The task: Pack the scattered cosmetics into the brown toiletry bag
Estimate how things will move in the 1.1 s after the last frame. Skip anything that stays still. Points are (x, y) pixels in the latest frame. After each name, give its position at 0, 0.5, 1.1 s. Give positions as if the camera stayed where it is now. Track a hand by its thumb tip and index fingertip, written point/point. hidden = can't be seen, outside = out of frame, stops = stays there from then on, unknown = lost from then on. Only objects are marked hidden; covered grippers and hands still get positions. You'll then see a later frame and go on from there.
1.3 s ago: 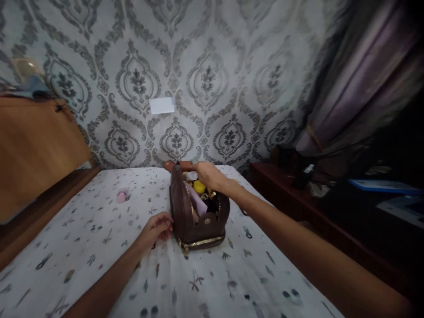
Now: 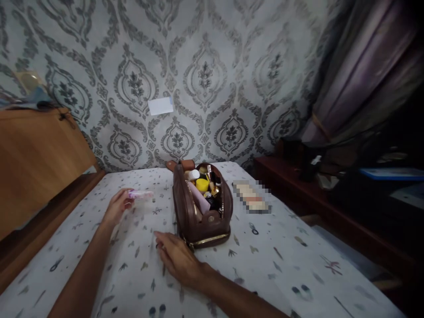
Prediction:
pink and white cosmetic tube: (138, 194) (149, 220) (155, 237)
left hand: (131, 191)/(132, 191) (142, 204)/(148, 203) (152, 215)/(156, 214)
right hand: (160, 251)/(151, 237) (159, 234)/(154, 235) (160, 243)/(158, 244)

